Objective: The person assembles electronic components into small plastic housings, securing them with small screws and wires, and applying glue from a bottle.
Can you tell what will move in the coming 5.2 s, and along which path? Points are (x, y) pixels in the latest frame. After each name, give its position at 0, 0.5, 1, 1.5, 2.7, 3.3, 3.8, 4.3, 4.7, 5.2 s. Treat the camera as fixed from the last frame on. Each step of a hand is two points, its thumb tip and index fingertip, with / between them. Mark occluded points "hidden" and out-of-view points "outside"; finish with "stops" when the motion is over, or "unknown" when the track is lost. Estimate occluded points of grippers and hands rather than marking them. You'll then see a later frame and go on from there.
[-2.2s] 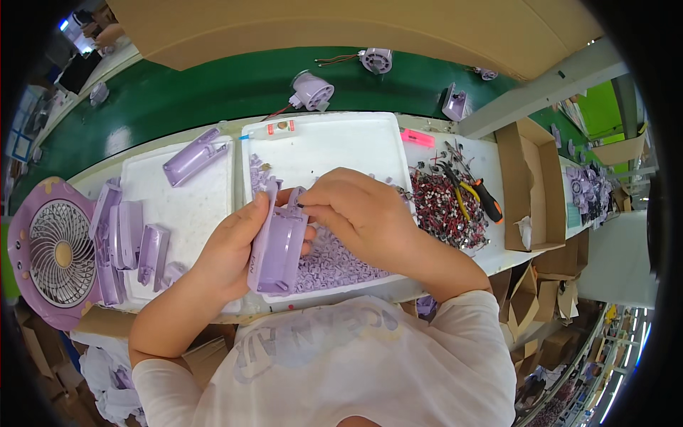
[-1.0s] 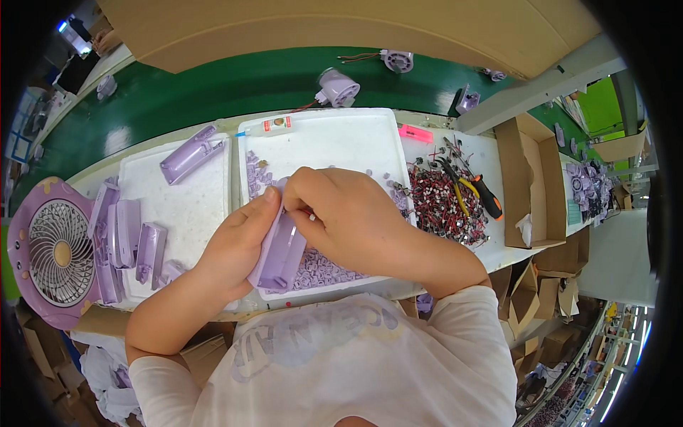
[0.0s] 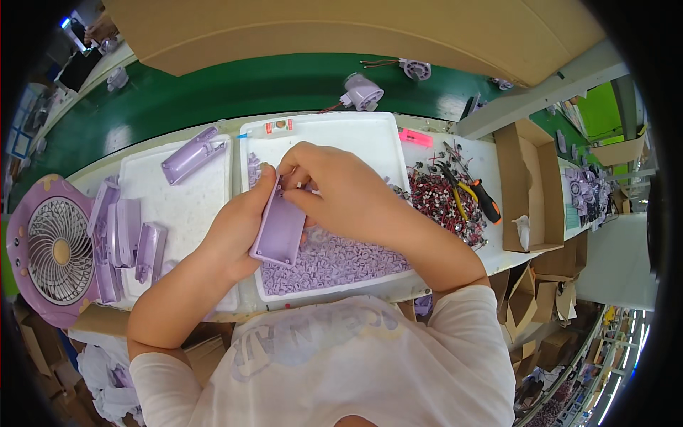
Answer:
purple plastic housing: (280, 225) (277, 225) (219, 209) (315, 84) (441, 95) stops
purple plastic housing: (170, 268) (170, 268) (170, 268) (170, 268) (211, 269) (259, 247) (298, 232) (295, 230) (308, 242) (312, 240)
small wired electronic component: hidden hidden hidden hidden (395, 191) (393, 193) (335, 199) (334, 194) (324, 202) (320, 210)
left hand: (268, 166)/(301, 187) (264, 169)/(296, 185) (268, 169)/(295, 179) (170, 288)/(156, 258) (205, 251)/(201, 223) (253, 204)/(276, 209) (286, 185)/(321, 196) (273, 178)/(316, 183) (294, 194)/(327, 202) (300, 193)/(330, 204)
right hand: (295, 197)/(290, 176) (307, 205)/(309, 187) (294, 248)/(287, 237) (333, 93)/(339, 91) (399, 197)/(400, 189) (401, 197)/(399, 188) (343, 210)/(340, 199) (347, 207)/(343, 197) (339, 206)/(338, 199) (333, 218)/(337, 211)

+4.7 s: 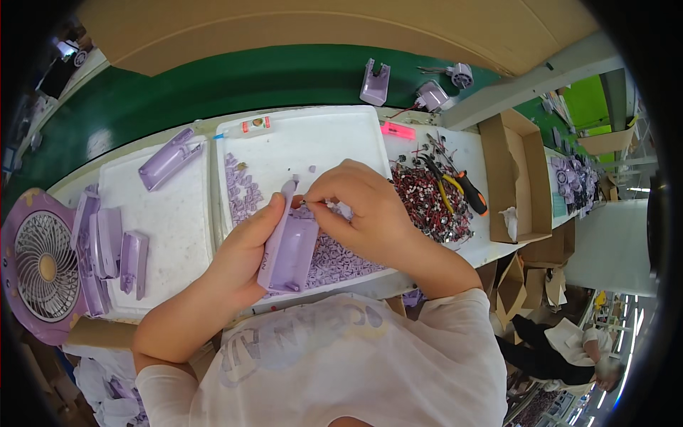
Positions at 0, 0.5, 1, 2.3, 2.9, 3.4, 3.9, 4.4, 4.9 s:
purple plastic housing: (288, 246) (292, 242) (309, 245) (274, 243) (242, 230) (335, 76) (371, 81) stops
purple plastic housing: (169, 161) (169, 161) (169, 161) (169, 161) (169, 161) (182, 148) (221, 210) (262, 224) (263, 228)
small wired electronic component: (303, 202) (299, 211) hidden hidden (285, 195) hidden hidden hidden hidden
left hand: (272, 195)/(307, 202) (279, 194)/(310, 203) (279, 196)/(309, 203) (265, 188)/(292, 194) (262, 179)/(288, 183) (186, 161)/(166, 129) (231, 170)/(237, 179) (224, 196)/(257, 181) (287, 257)/(254, 195)
right hand: (319, 205)/(317, 199) (313, 218)/(317, 211) (311, 220)/(314, 217) (291, 211)/(295, 207) (289, 259)/(291, 242) (337, 81)/(343, 80) (323, 174)/(321, 171) (304, 179)/(304, 172) (277, 218)/(277, 211)

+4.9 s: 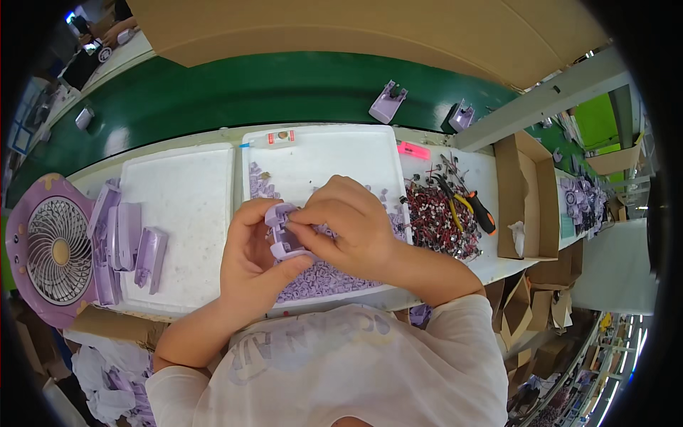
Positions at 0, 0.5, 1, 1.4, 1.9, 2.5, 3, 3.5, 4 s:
purple plastic housing: (285, 234) (285, 237) (268, 246) (248, 248) (259, 262) (268, 269) (267, 269) (216, 256) (234, 246)
glue bottle with blue tip: (273, 139) (273, 139) (273, 139) (286, 138) (374, 234) (347, 245) (344, 250) (350, 119) (322, 139)
left hand: (305, 263)/(279, 202) (305, 262)/(279, 207) (272, 251)/(257, 202) (236, 227)/(255, 217) (248, 237)/(272, 225) (259, 249)/(280, 223) (259, 246)/(279, 222) (177, 215)/(215, 196) (159, 280)/(249, 211)
right hand: (299, 226)/(300, 219) (286, 228)/(291, 212) (279, 172)/(280, 165) (296, 156)/(284, 142) (331, 246)/(331, 217) (312, 259)/(303, 230) (307, 264)/(302, 237) (357, 124)/(340, 110) (324, 196)/(314, 189)

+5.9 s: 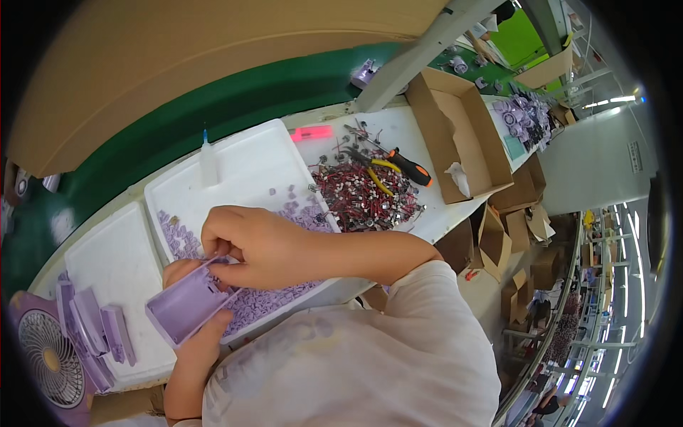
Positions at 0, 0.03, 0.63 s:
purple plastic housing: (190, 302) (192, 300) (159, 284)
left hand: (232, 316)/(190, 261) (233, 316)/(191, 260) (156, 299)/(152, 258)
right hand: (219, 272)/(217, 251) (223, 270)/(220, 247) (457, 164)/(453, 153)

